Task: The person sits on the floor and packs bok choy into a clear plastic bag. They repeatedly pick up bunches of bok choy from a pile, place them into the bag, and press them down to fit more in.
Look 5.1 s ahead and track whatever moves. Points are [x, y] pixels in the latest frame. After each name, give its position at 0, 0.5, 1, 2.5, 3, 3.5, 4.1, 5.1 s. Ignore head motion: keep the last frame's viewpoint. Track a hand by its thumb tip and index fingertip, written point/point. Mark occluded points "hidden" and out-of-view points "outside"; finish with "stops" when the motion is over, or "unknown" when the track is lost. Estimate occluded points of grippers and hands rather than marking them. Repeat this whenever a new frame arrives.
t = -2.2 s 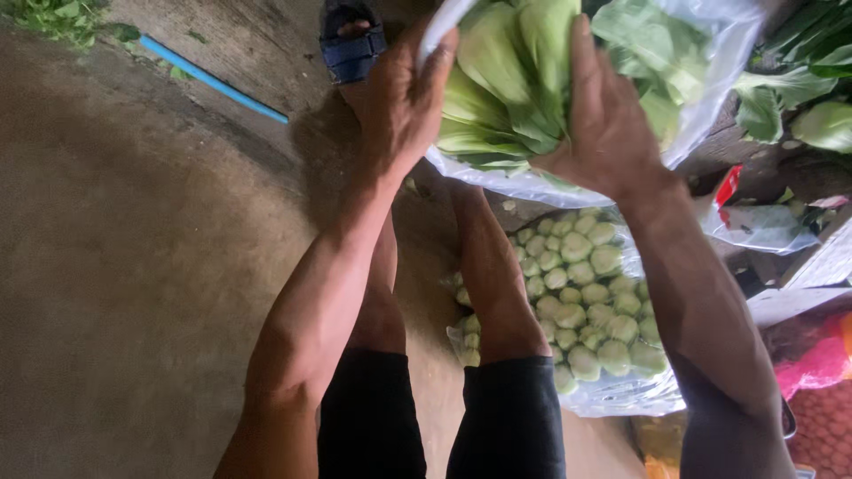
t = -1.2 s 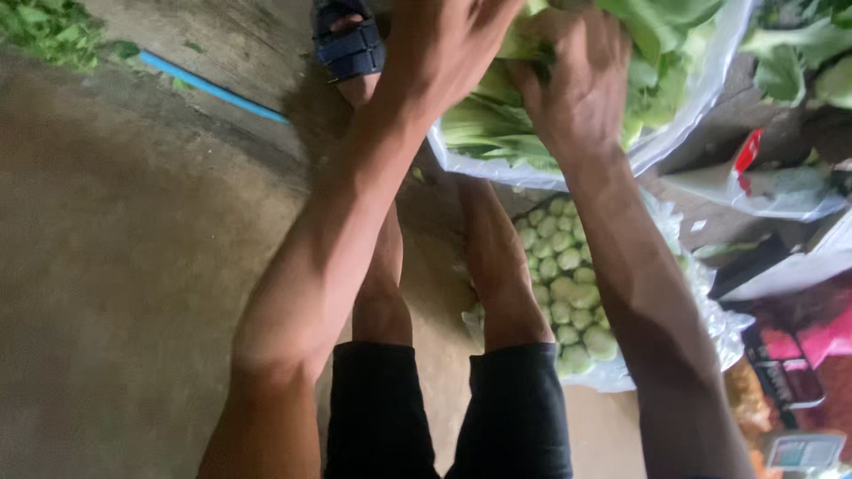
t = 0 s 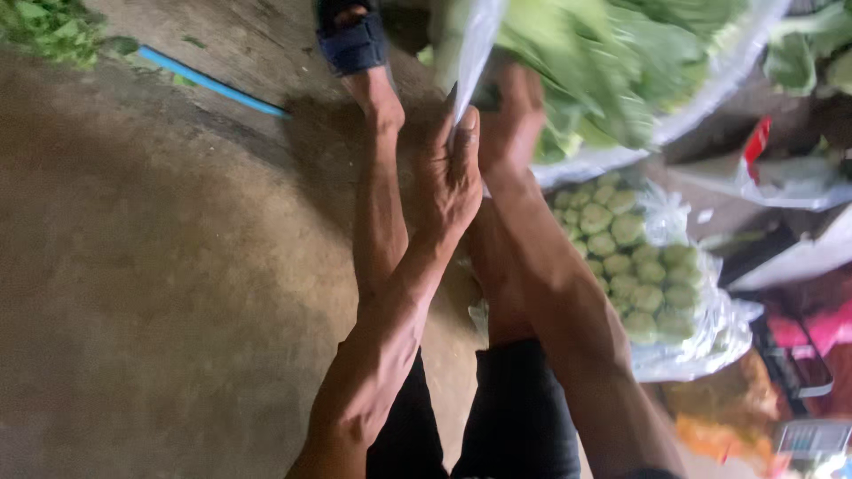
clear plastic bag with rolled rim: [606, 73] [587, 74] [574, 73] [581, 60] stops
bunch of bok choy: [599, 60] [644, 43] [593, 102] stops
left hand: [466, 126]/[470, 115] [432, 116]/[430, 88] outside unknown
right hand: [477, 84]/[489, 77] [500, 34]/outside [699, 132]/[706, 140] unknown

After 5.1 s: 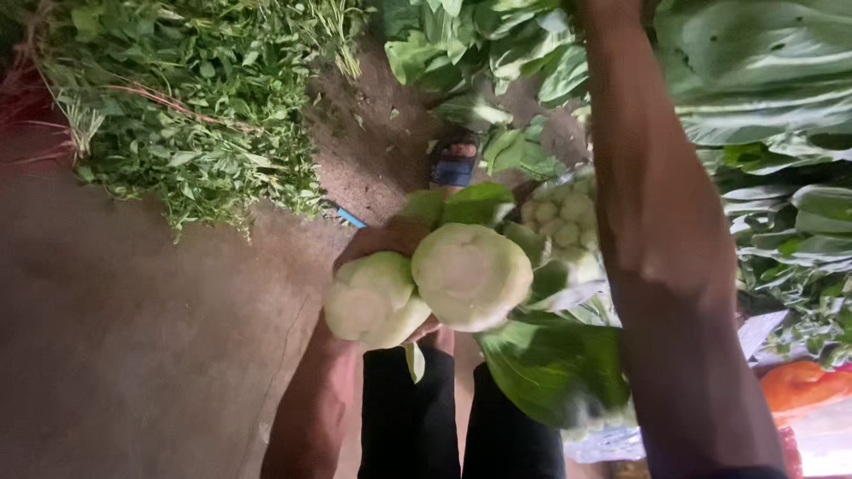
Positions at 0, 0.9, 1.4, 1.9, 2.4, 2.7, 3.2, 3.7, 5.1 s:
clear plastic bag with rolled rim: [570, 246] [570, 246] [570, 246] [570, 246] [570, 246] [570, 246] [570, 246] [557, 272] [578, 292]
bunch of bok choy: [446, 293] [556, 352] [523, 382] [498, 381] [673, 457] [633, 439] [641, 417] [610, 350] [607, 335]
left hand: [419, 291]/[412, 234] [514, 347]/[498, 288] [461, 341]/[449, 276] [424, 309]/[414, 228] [544, 382]/[542, 306] [528, 393]/[515, 337] [538, 389]/[536, 339] [534, 326]/[564, 286] [584, 288]/[590, 262]

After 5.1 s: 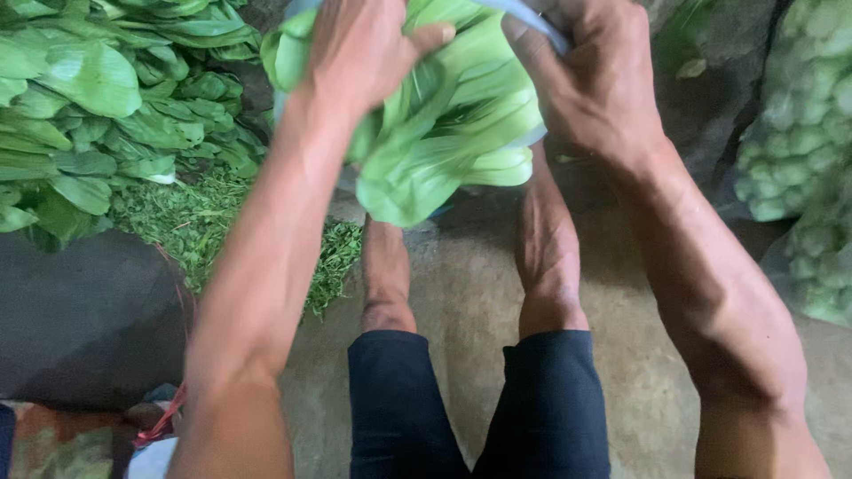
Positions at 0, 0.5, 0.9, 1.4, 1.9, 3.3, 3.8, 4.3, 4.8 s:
clear plastic bag with rolled rim: [419, 80] [428, 75] [420, 84] [418, 91] [420, 107] [407, 105] [421, 107] [408, 91] [409, 79]
bunch of bok choy: [433, 113] [418, 99] [419, 86] [412, 101] [412, 101] [412, 101] [399, 100] [374, 89] [377, 74]
small single bok choy: hidden hidden [473, 198] [454, 206] [478, 274] [480, 148] [467, 156] hidden hidden
left hand: [449, 43]/[411, 0] [500, 115]/[503, 95] [478, 123]/[466, 95] [443, 191]/[461, 175] [490, 297]/[458, 229] [495, 121]/[486, 98] [491, 167]/[500, 139] [479, 140]/[486, 114] [488, 82]/[444, 2]
right hand: [511, 43]/[512, 47] [563, 79]/[581, 55] [542, 147]/[537, 146] [535, 139]/[534, 138] [498, 238]/[494, 222] [510, 177]/[526, 161] [517, 176]/[563, 159] [475, 194]/[470, 200] [512, 185]/[517, 198]

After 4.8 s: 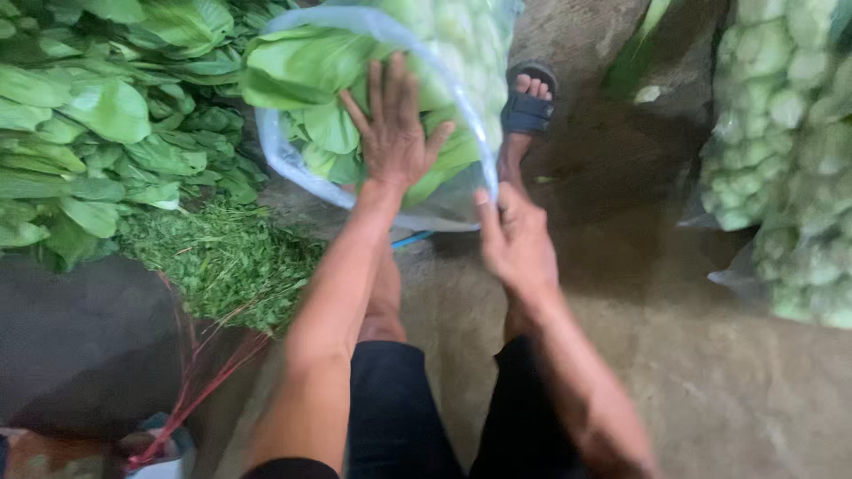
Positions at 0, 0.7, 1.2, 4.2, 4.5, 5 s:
clear plastic bag with rolled rim: [389, 104] [394, 106] [378, 90] [233, 105] stops
bunch of bok choy: [359, 100] [348, 113] [246, 134] stops
left hand: [459, 105]/[416, 39] [467, 127]/[411, 17] [298, 168]/[296, 183] outside outside outside
right hand: [482, 192]/[489, 205] [483, 19]/[468, 3] outside unknown

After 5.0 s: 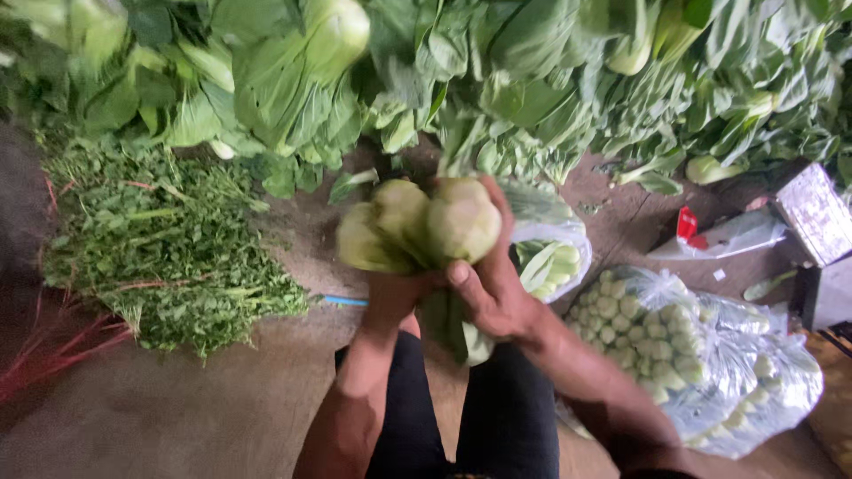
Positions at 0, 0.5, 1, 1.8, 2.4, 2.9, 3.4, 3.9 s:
bunch of bok choy: [429, 239] [372, 228] [440, 264] [600, 359] [553, 348] [533, 354] [524, 349] [535, 338]
left hand: [443, 283]/[423, 217] [385, 263]/[362, 189] [447, 303]/[441, 235] [560, 395]/[550, 346] [538, 378]/[498, 331] [527, 387]/[501, 333] [511, 367]/[490, 333] [523, 358]/[507, 337]
right hand: [463, 259]/[492, 181] [587, 34]/outside [613, 251]/[616, 203] [640, 351]/[645, 301] [570, 370]/[574, 308] [550, 379]/[572, 291] [560, 367]/[590, 313] [538, 394]/[576, 322]

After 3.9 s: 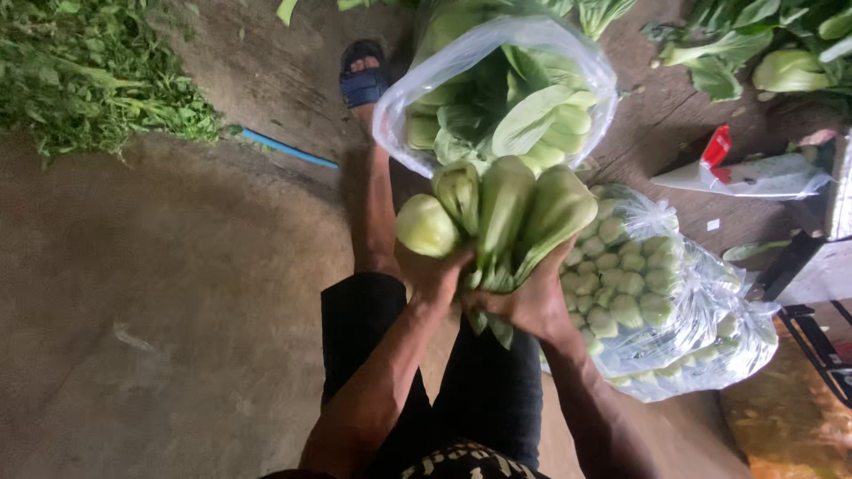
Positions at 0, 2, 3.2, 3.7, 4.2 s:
clear plastic bag with rolled rim: [495, 90] [494, 102] [489, 121] [501, 124] [511, 127]
bunch of bok choy: [495, 226] [506, 99] [490, 135] [492, 139] [497, 147]
left hand: [471, 249]/[459, 219] [432, 58]/[431, 51] [417, 168]/[388, 132] [468, 63]/[451, 59] [475, 97]/[463, 65]
right hand: [476, 297]/[557, 216] [449, 126]/[439, 80] [458, 147]/[444, 128] [479, 112]/[474, 88] [503, 98]/[519, 75]

